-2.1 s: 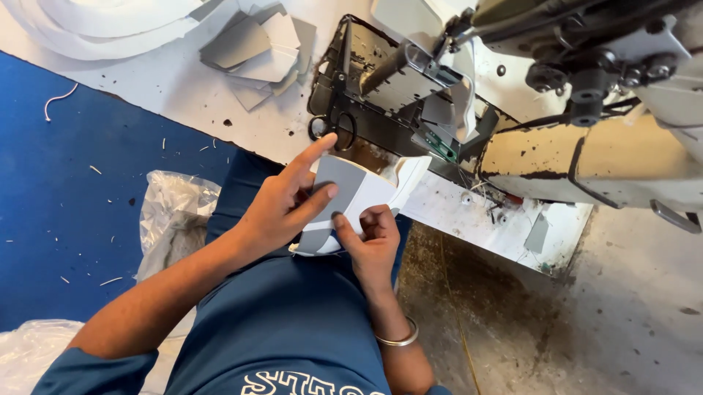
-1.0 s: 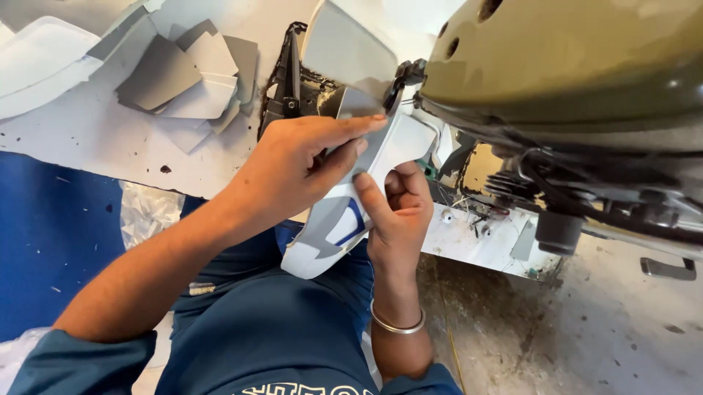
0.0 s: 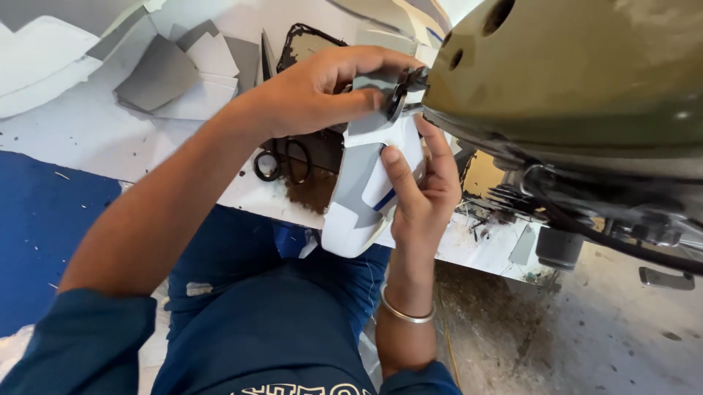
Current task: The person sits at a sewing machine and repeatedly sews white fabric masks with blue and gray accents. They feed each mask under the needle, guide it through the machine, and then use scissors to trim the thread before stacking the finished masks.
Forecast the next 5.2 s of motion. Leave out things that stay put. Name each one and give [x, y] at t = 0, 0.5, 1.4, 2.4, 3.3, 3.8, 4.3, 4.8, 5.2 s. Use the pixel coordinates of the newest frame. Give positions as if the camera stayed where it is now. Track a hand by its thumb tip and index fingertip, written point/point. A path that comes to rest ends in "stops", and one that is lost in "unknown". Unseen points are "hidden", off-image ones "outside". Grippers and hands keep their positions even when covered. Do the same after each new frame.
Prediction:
black scissors: [277, 148] [277, 148] [261, 144] [266, 138] [282, 144] stops
white fabric mask with blue and gray accents: [384, 16] [384, 16] [312, 5] outside hidden hidden hidden hidden hidden
white fabric mask with blue and gray accents: [371, 170] [392, 82] [406, 79] stops
white fabric mask with blue and gray accents: hidden hidden hidden hidden hidden hidden outside [292, 261] [291, 275]
gray fabric patch: hidden hidden hidden hidden [256, 218] [284, 226] [333, 221] [408, 240] [293, 240]
left hand: [382, 105]/[409, 71] [380, 115]/[383, 56] outside outside [215, 220]/[218, 200] unknown
right hand: [391, 152]/[416, 121] [433, 121]/[450, 96] [271, 177]/[293, 170] [257, 171]/[280, 172] [257, 232]/[273, 207] [287, 240]/[291, 231] [337, 239]/[337, 230] [410, 257]/[410, 248] [305, 262]/[307, 241]

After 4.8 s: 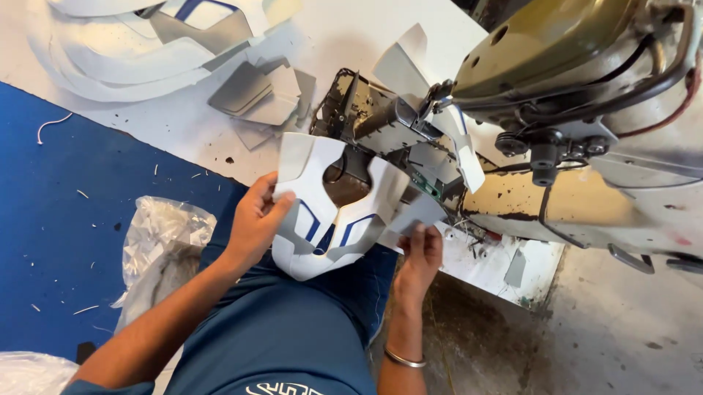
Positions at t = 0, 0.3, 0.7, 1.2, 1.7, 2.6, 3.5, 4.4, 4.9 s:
black scissors: [346, 121] [346, 121] [346, 121] [346, 121] [346, 121] [346, 121] [346, 121] [346, 121] [331, 102]
white fabric mask with blue and gray accents: [428, 93] [428, 93] [428, 93] [428, 93] [428, 93] [428, 93] [428, 93] [428, 93] [407, 52]
white fabric mask with blue and gray accents: [330, 214] [331, 222] [327, 213] [335, 213] [348, 221] [391, 151] [408, 138] [412, 83] [421, 61]
gray fabric patch: [417, 216] [336, 192] [325, 175] [328, 188] [330, 201] [402, 98] [418, 80] [387, 68] [407, 59]
left hand: [288, 195]/[290, 175] [300, 204]/[313, 189] [306, 200]/[315, 185] [308, 206]/[320, 195] [329, 209]/[330, 171] [407, 109]/[424, 93] [417, 95]/[429, 75] [428, 78]/[431, 46] unknown
right hand: [419, 229]/[419, 225] [345, 209]/[345, 196] [330, 194]/[336, 180] [331, 211]/[340, 197] [336, 233]/[348, 228] [401, 140]/[407, 128] [421, 135]/[440, 119] [461, 136]/[471, 119] [326, 134]/[343, 127]

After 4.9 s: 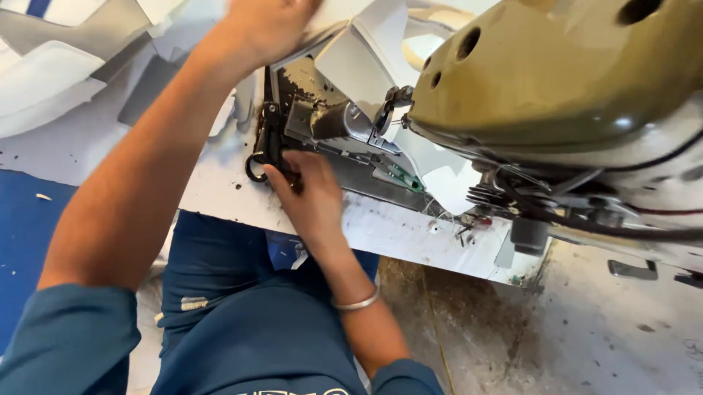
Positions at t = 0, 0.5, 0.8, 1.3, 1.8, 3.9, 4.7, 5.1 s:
black scissors: [269, 129] [300, 188] [314, 96] [317, 71] [276, 139] [297, 161] stops
white fabric mask with blue and gray accents: [351, 61] outside outside outside hidden hidden hidden hidden
white fabric mask with blue and gray accents: hidden hidden hidden hidden hidden outside [295, 269] [308, 278]
gray fabric patch: hidden hidden hidden hidden hidden [340, 248] [344, 286] [357, 288]
right hand: [269, 170]/[289, 158] [275, 198]/[285, 199] [263, 157]/[279, 155] [269, 146]/[263, 126] [251, 170]/[270, 180] [336, 258]/[336, 244] [345, 288]/[344, 270] [360, 295]/[356, 276]

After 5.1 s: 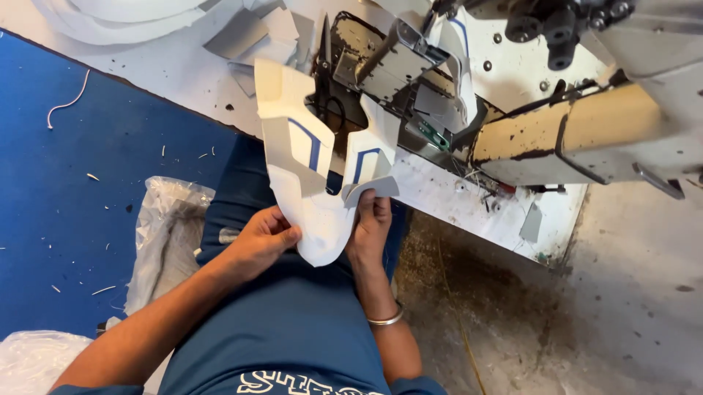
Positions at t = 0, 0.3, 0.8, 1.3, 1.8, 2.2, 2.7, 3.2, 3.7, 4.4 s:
white fabric mask with blue and gray accents: [324, 176] [334, 171] [339, 167] [332, 167] [317, 143] [310, 143] [317, 158] [334, 187] [373, 170] [377, 67]
gray fabric patch: [371, 190] [377, 189] [374, 190] [377, 205] [338, 145] [313, 120] [315, 137] [314, 175] [365, 149] [378, 30]
left hand: [297, 231]/[310, 217] [312, 251]/[319, 227] [307, 241]/[311, 205] [285, 154]/[287, 131] [292, 144]/[304, 128] [283, 146]/[303, 127] [294, 158]/[307, 151] [308, 178]/[307, 147] [368, 157]/[382, 134] [385, 41]/[397, 30]
right hand: [374, 195]/[370, 181] [376, 195]/[374, 181] [378, 192]/[374, 181] [373, 208]/[374, 201] [345, 151]/[346, 147] [321, 133]/[326, 120] [320, 160]/[340, 141] [328, 208]/[343, 192] [368, 190]/[388, 176] [386, 72]/[397, 65]

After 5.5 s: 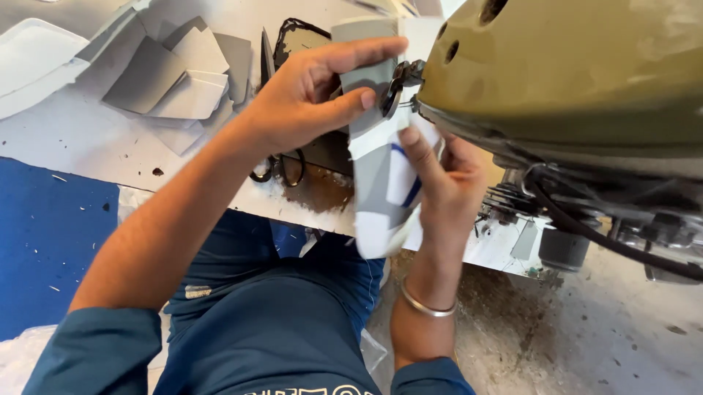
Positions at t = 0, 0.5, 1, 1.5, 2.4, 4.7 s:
black scissors: [267, 71] [267, 71] [267, 71] [268, 164] [268, 128] [285, 90]
white fabric mask with blue and gray accents: [379, 16] [379, 16] outside outside hidden hidden
white fabric mask with blue and gray accents: [384, 148] [383, 61] [379, 54] stops
gray fabric patch: [366, 71] [344, 44] [359, 44] stops
left hand: [374, 107]/[403, 56] [378, 95]/[373, 39] outside outside unknown
right hand: [414, 135]/[424, 111] [455, 106]/[473, 75] [275, 180]/[300, 170] [281, 195]/[299, 182] [257, 161]/[280, 167] [354, 263]/[355, 249]

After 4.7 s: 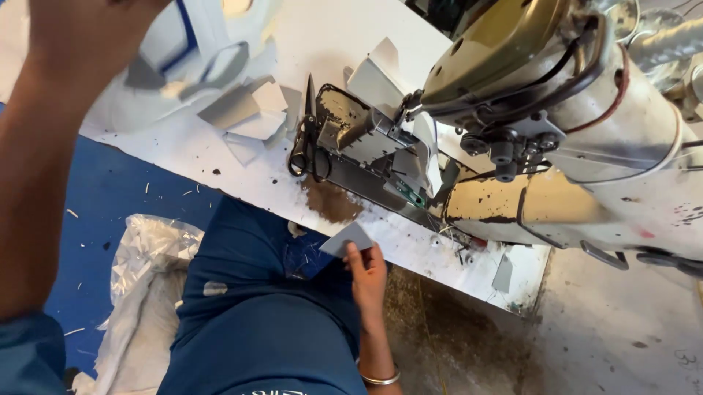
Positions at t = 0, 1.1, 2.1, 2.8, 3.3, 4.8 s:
white fabric mask with blue and gray accents: hidden [303, 212] [333, 225] [371, 165] [370, 154] [390, 102]
gray fabric patch: [347, 241] [301, 183] [324, 204] [376, 129] [379, 117] [372, 93]
right hand: [350, 247]/[350, 240] [309, 197]/[312, 186] [325, 237]/[339, 236] [380, 164]/[387, 153] [384, 153]/[402, 150] [423, 141]/[437, 124]

